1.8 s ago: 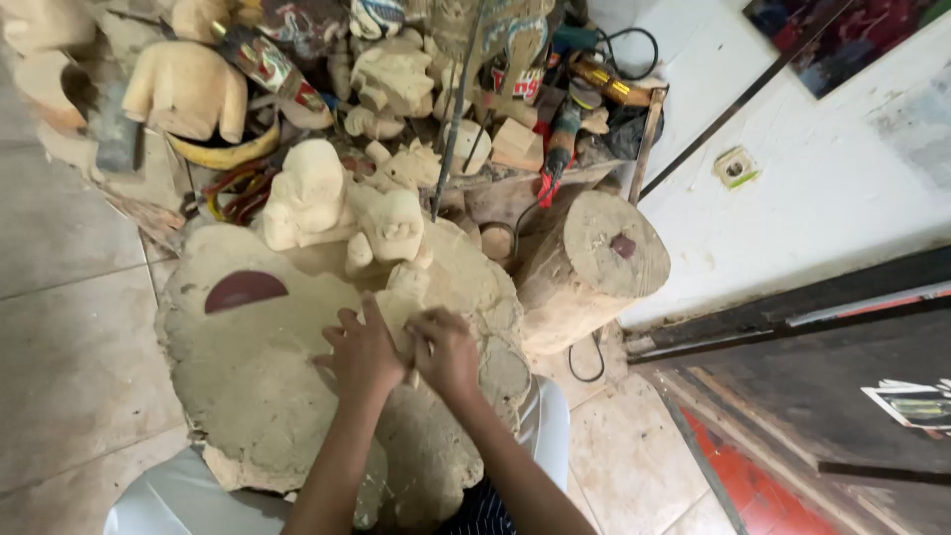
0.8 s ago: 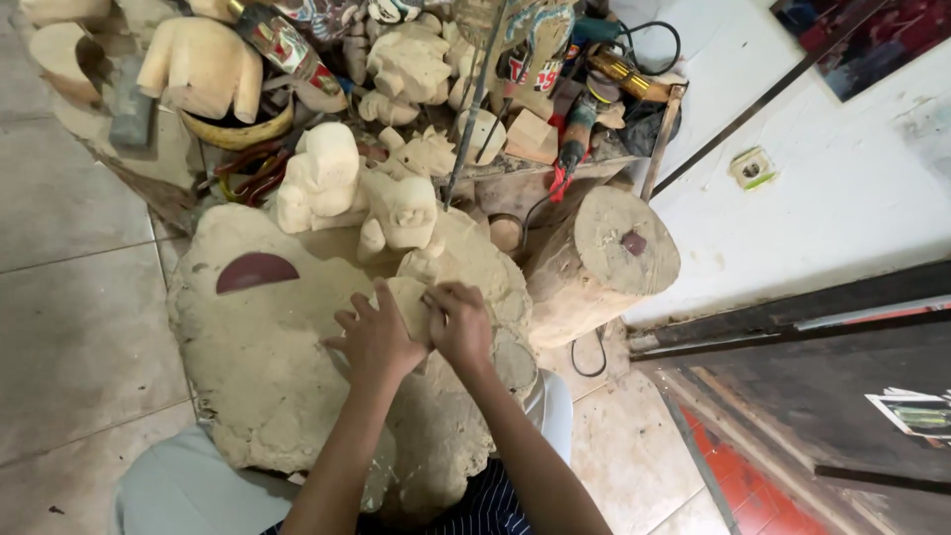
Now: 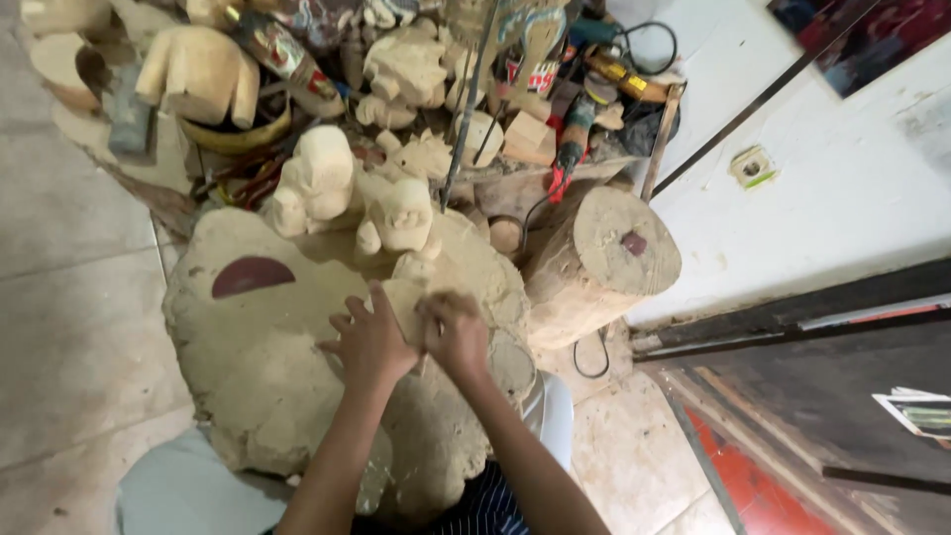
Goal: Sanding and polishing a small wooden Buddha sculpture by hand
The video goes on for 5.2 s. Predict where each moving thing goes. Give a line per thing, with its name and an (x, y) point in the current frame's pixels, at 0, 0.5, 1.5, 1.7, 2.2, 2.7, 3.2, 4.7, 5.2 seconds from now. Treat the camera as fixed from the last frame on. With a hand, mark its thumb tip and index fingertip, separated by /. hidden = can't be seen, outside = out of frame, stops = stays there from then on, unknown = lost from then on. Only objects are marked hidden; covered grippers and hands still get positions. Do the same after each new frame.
small piece of sandpaper: (423, 309) (428, 293) (422, 325) (426, 289) (427, 294) (430, 321) (424, 333) (427, 292) (427, 296)
right hand: (429, 311)/(426, 307) (432, 294)/(427, 287) (423, 327)/(419, 318) (427, 291)/(424, 283) (427, 295)/(424, 288) (429, 323)/(427, 316) (424, 334)/(423, 325) (428, 293)/(426, 283) (428, 297)/(424, 291)

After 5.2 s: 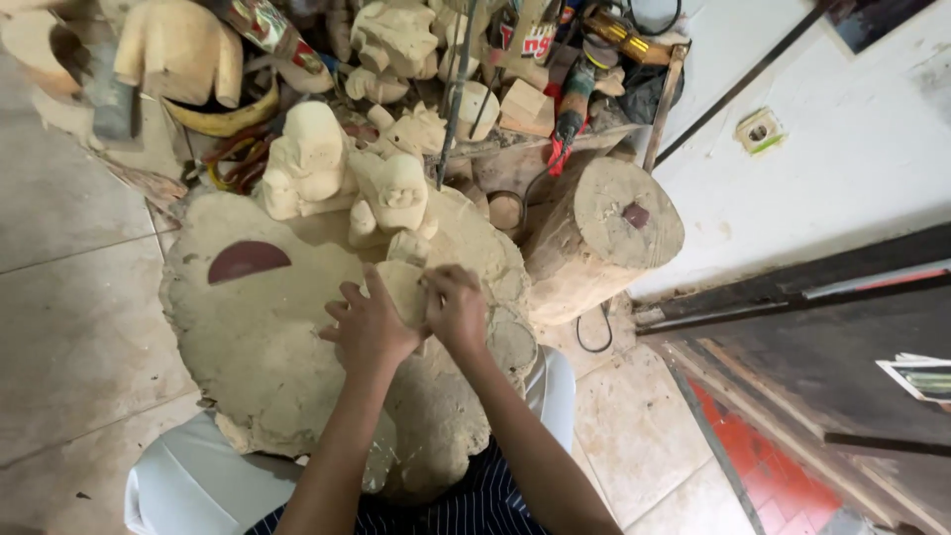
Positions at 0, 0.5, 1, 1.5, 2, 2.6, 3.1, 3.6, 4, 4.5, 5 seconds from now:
small piece of sandpaper: (428, 281) (424, 293) (418, 308) (424, 292) (431, 276) (433, 294) (428, 312) (427, 317) (428, 321) (427, 314) (430, 303)
right hand: (430, 282)/(425, 276) (427, 296)/(421, 288) (425, 313)/(417, 309) (431, 294)/(424, 288) (433, 276)/(430, 271) (434, 296)/(432, 291) (427, 313)/(427, 304) (429, 318)/(426, 309) (430, 319)/(425, 312) (430, 318)/(428, 306) (437, 305)/(434, 296)

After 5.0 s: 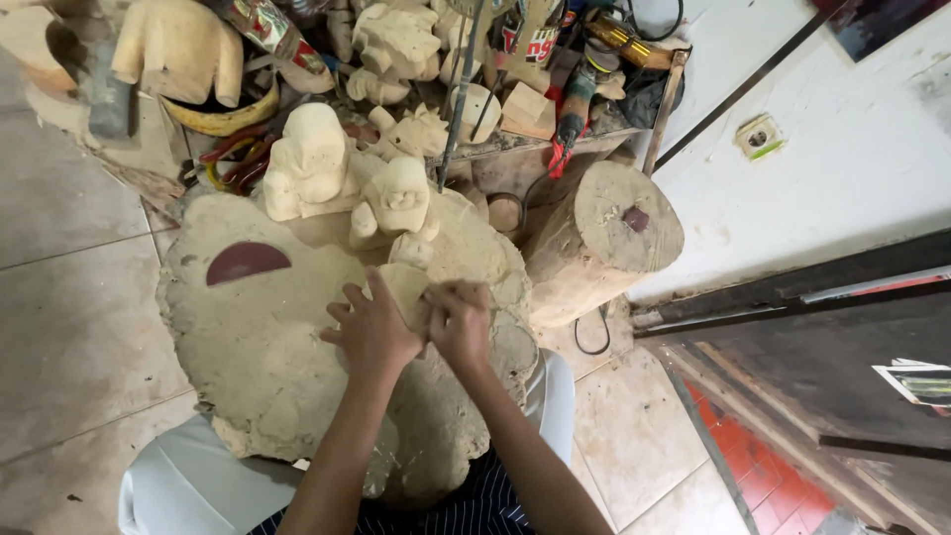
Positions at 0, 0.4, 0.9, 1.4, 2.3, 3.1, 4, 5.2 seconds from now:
small piece of sandpaper: (428, 297) (427, 304) (428, 291) (425, 270) (423, 275) (430, 276) (430, 273) (421, 273)
right hand: (436, 300)/(433, 290) (433, 305)/(429, 297) (432, 292)/(430, 285) (425, 273)/(418, 260) (423, 275)/(415, 265) (427, 278)/(426, 270) (432, 275)/(428, 263) (421, 277)/(414, 266)

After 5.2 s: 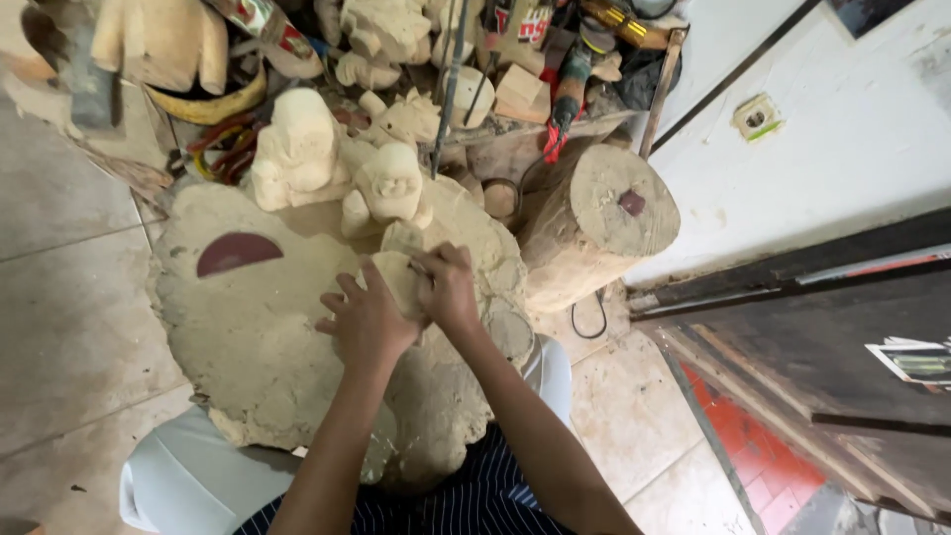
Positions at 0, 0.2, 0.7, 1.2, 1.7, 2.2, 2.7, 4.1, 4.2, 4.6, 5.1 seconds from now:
small piece of sandpaper: (418, 265) (416, 287) (413, 293) (424, 287) (423, 270) (424, 265) (423, 266) (436, 301) (439, 288) (440, 281) (437, 278)
right hand: (417, 268)/(410, 257) (420, 293)/(410, 283) (416, 299)/(409, 288) (424, 288)/(422, 279) (429, 272)/(425, 269) (425, 267)/(425, 256) (426, 269)/(423, 256) (437, 301)/(439, 289) (441, 285)/(444, 277) (442, 281)/(443, 271) (437, 277)/(440, 267)

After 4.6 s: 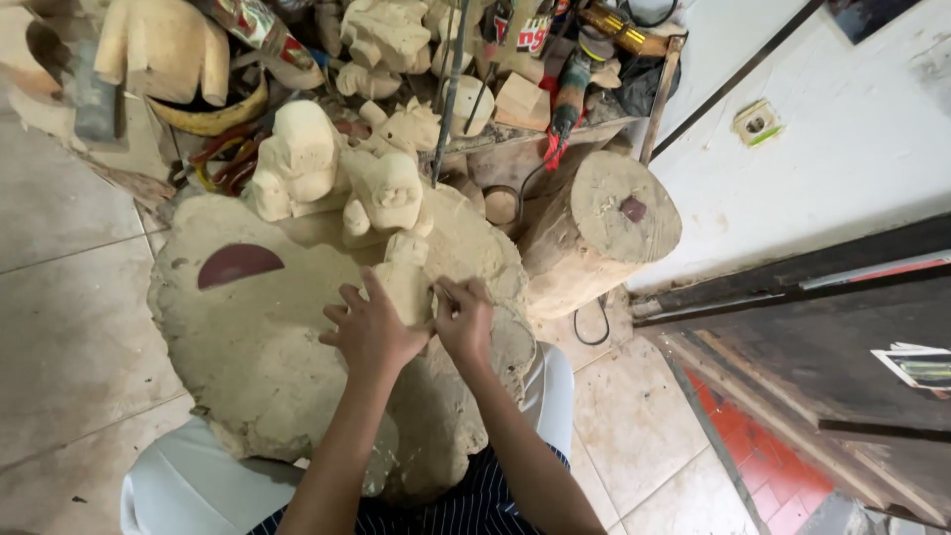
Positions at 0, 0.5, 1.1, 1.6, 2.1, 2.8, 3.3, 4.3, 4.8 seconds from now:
small piece of sandpaper: (438, 290) (435, 287) (436, 304) (437, 286) (418, 277) (397, 275) (397, 275) (399, 277) (405, 264)
right hand: (440, 290)/(441, 280) (435, 286)/(438, 276) (437, 304)/(441, 295) (435, 286)/(440, 277) (423, 288)/(419, 275) (400, 280)/(393, 280) (400, 278)/(391, 275) (403, 285)/(405, 287) (408, 267)/(406, 268)

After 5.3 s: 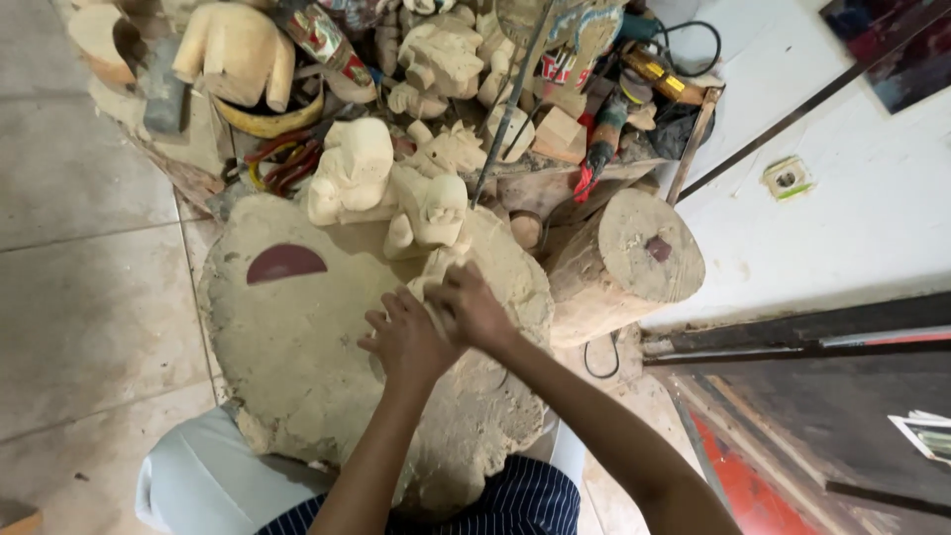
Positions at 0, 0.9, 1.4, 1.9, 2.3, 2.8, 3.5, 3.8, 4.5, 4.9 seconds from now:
small piece of sandpaper: (432, 294) (436, 292) (439, 284) (438, 286) (425, 301) (440, 280) (437, 275) (436, 283) (436, 283) (439, 271)
right hand: (437, 303)/(439, 304) (439, 301)/(441, 303) (441, 287)/(441, 290) (439, 293)/(434, 289) (430, 316)/(424, 307) (444, 287)/(444, 290) (442, 280)/(440, 283) (440, 287)/(436, 289) (440, 290)/(441, 293) (440, 276)/(435, 275)

